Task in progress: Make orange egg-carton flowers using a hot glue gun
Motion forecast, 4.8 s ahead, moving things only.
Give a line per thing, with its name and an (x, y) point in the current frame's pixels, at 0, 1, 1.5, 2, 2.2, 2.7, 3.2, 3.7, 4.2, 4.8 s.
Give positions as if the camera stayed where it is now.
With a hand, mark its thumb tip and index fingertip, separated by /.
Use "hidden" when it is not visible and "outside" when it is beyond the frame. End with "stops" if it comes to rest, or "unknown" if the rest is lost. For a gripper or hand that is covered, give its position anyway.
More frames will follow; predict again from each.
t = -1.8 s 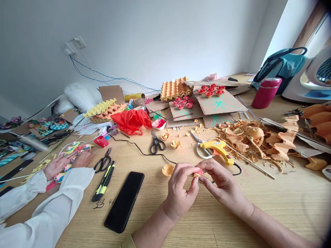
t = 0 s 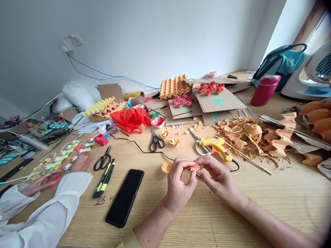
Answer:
small orange and red egg-carton flower bud: (194, 168) (197, 172) (197, 174) (197, 173) stops
left hand: (192, 171)/(195, 167) (194, 176)/(198, 170) (194, 180)/(198, 172) (193, 177)/(198, 170) (193, 176)/(198, 170) (193, 174)/(197, 170) stops
right hand: (198, 171)/(195, 168) (201, 176)/(198, 171) (202, 179)/(199, 174) (201, 177)/(199, 173) (201, 176)/(198, 172) (200, 175)/(197, 170) (201, 174)/(197, 170) (198, 173)/(196, 168) stops

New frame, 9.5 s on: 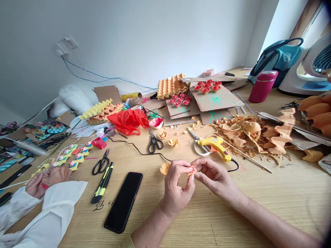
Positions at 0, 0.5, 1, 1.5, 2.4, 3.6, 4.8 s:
small orange and red egg-carton flower bud: (192, 171) (192, 171) (189, 168) (186, 166) (179, 159) stops
yellow hot glue gun: (215, 143) (215, 143) (215, 143) (215, 143) (218, 141) (209, 155) (208, 156)
left hand: (190, 175)/(193, 174) (189, 175)/(192, 173) (186, 171)/(189, 168) (184, 168)/(187, 164) (180, 163)/(180, 156) stops
right hand: (195, 173)/(193, 169) (195, 173)/(192, 168) (198, 168)/(195, 164) (222, 149)/(219, 151) (219, 149)/(221, 144) (212, 159)/(208, 174) (210, 160)/(210, 175)

